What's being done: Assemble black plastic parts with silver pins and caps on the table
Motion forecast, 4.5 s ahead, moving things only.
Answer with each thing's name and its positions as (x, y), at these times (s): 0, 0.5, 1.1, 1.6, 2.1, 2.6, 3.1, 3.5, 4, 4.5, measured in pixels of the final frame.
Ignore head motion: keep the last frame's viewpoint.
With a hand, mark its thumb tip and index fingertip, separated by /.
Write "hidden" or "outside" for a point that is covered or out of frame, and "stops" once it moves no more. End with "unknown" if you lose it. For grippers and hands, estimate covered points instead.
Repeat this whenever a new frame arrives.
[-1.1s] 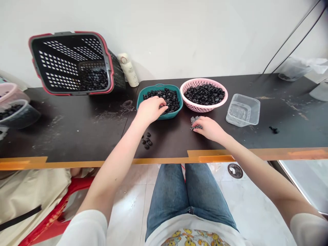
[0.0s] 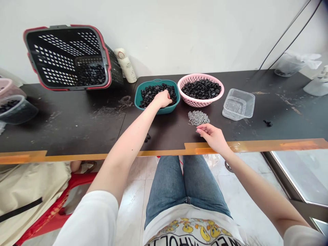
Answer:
small black plastic disc: hidden hidden (187, 172) (190, 170) (188, 158) (186, 148) (174, 149) (176, 158) (186, 160) (189, 157)
silver pin: hidden (206, 141) (191, 171) hidden hidden hidden hidden (180, 159) (190, 159) (192, 156)
black plastic cap: hidden hidden hidden hidden hidden hidden hidden (194, 130) (198, 149) (196, 153)
left hand: (170, 102)/(170, 98) (188, 128)/(184, 123) (199, 181)/(191, 171) (200, 177)/(193, 170) (196, 153)/(195, 155) (186, 145)/(190, 146) (171, 147)/(179, 147) (180, 163)/(179, 155) (195, 162)/(189, 155) (200, 159)/(193, 157)
right hand: (198, 130)/(196, 130) (208, 141)/(206, 139) (192, 172)/(189, 173) (196, 173)/(190, 171) (197, 155)/(193, 156) (206, 91)/(202, 87) (202, 92)/(200, 90) (193, 128)/(193, 126) (201, 149)/(200, 155) (200, 156)/(197, 151)

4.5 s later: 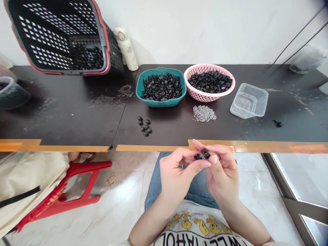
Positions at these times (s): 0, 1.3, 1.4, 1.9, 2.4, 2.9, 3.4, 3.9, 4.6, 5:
small black plastic disc: (198, 157) (203, 156) (203, 156) (203, 154) (202, 163) (200, 168) (199, 165) (206, 163) stops
black plastic cap: (206, 153) (208, 153) (208, 153) (207, 153) (204, 162) (201, 167) (202, 165) (209, 164) stops
left hand: (210, 160)/(202, 157) (218, 158)/(206, 157) (218, 158)/(206, 156) (216, 158)/(205, 156) (226, 174)/(198, 155) (235, 189)/(192, 169) (232, 184)/(195, 165) (214, 171)/(213, 159) (218, 174)/(213, 156) (216, 173)/(211, 157)
right hand: (210, 157)/(206, 151) (212, 156)/(209, 150) (212, 156)/(210, 151) (209, 156)/(208, 151) (208, 161)/(206, 159) (207, 173)/(201, 164) (206, 165)/(204, 156) (212, 165)/(212, 161) (215, 163)/(214, 160) (215, 163)/(213, 157)

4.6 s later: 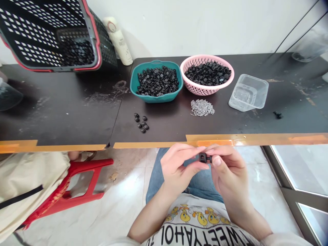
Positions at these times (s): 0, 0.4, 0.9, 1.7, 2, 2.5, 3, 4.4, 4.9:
small black plastic disc: (203, 158) (202, 158) (198, 164) (194, 169) (196, 164) (200, 164) (202, 164) (194, 159) (147, 139)
black plastic cap: (207, 159) (207, 159) (201, 164) (197, 169) (199, 164) (202, 164) (204, 164) (196, 159) (148, 139)
left hand: (214, 169)/(209, 150) (212, 168)/(207, 152) (212, 175)/(210, 158) (209, 177)/(205, 164) (209, 168)/(206, 159) (211, 170)/(207, 159) (212, 169)/(209, 160) (201, 165)/(201, 155) (154, 140)/(154, 136)
right hand: (211, 158)/(210, 155) (211, 158)/(209, 152) (204, 164)/(212, 162) (201, 170)/(207, 166) (203, 162)/(210, 161) (205, 166)/(197, 170) (206, 168)/(197, 162) (197, 160)/(192, 159) (186, 152)/(182, 152)

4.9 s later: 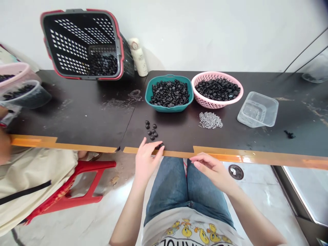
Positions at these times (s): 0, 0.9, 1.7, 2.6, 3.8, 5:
small black plastic disc: (158, 146) (154, 139) stops
black plastic cap: (159, 146) (154, 139) stops
small black plastic disc: hidden hidden (190, 136) (199, 146) hidden (187, 141)
silver pin: hidden hidden (211, 128) (201, 144) hidden hidden
left hand: (163, 148)/(164, 144) (170, 104)/(167, 105) (187, 129)/(192, 140) (199, 142)/(198, 146) (203, 142)/(202, 147) (186, 138)/(188, 140)
right hand: (194, 163)/(190, 163) (207, 126)/(205, 125) (215, 129)/(208, 128) (206, 145)/(200, 146) (205, 146)/(202, 146) (214, 94)/(208, 94)

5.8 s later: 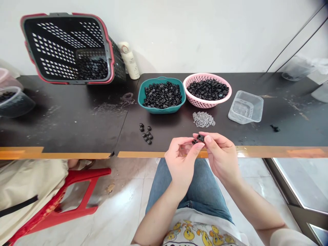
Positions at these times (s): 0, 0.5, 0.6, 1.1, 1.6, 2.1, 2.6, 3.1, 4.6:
small black plastic disc: (195, 141) (198, 147) (198, 147) (198, 149) (198, 149) (202, 153) (201, 159) (203, 160) (201, 164)
black plastic cap: (201, 138) (202, 144) (202, 145) (201, 146) (201, 146) (203, 151) (202, 160) (207, 160) (204, 164)
left hand: (203, 142)/(194, 141) (206, 148)/(196, 146) (205, 149)/(196, 147) (209, 150)/(195, 150) (208, 150)/(196, 150) (223, 159)/(196, 149) (226, 177)/(195, 161) (210, 168)/(209, 152) (211, 175)/(213, 158)
right hand: (204, 137)/(201, 135) (206, 145)/(200, 143) (206, 146)/(202, 144) (205, 147)/(201, 145) (205, 147)/(201, 145) (208, 151)/(203, 151) (209, 163)/(203, 155) (209, 161)/(210, 155) (205, 164)/(203, 170)

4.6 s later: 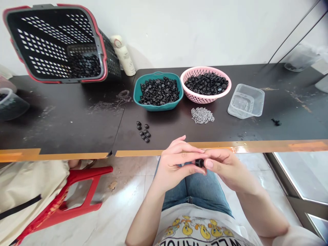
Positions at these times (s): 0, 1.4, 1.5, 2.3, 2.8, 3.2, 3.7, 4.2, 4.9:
small black plastic disc: (198, 163) (201, 161) (196, 158) (149, 142) hidden hidden hidden hidden hidden
black plastic cap: (201, 163) (203, 160) (198, 158) (150, 142) hidden hidden hidden hidden hidden
small black plastic disc: hidden hidden hidden hidden hidden hidden hidden (179, 100) (191, 143)
silver pin: hidden hidden hidden hidden hidden hidden (193, 117) (203, 121) (195, 143)
left hand: (209, 174)/(210, 157) (207, 165)/(208, 155) (201, 162)/(202, 154) (150, 144)/(148, 140) (156, 102)/(158, 102) (158, 104)/(163, 100) (165, 96)/(167, 94) (180, 104)/(178, 98) (195, 147)/(193, 142)
right hand: (203, 163)/(200, 169) (205, 157)/(196, 160) (200, 157)/(193, 162) (188, 154)/(183, 152) (200, 131)/(197, 128) (195, 119)/(193, 119) (194, 118)/(192, 118) (205, 121)/(207, 122) (199, 144)/(207, 151)

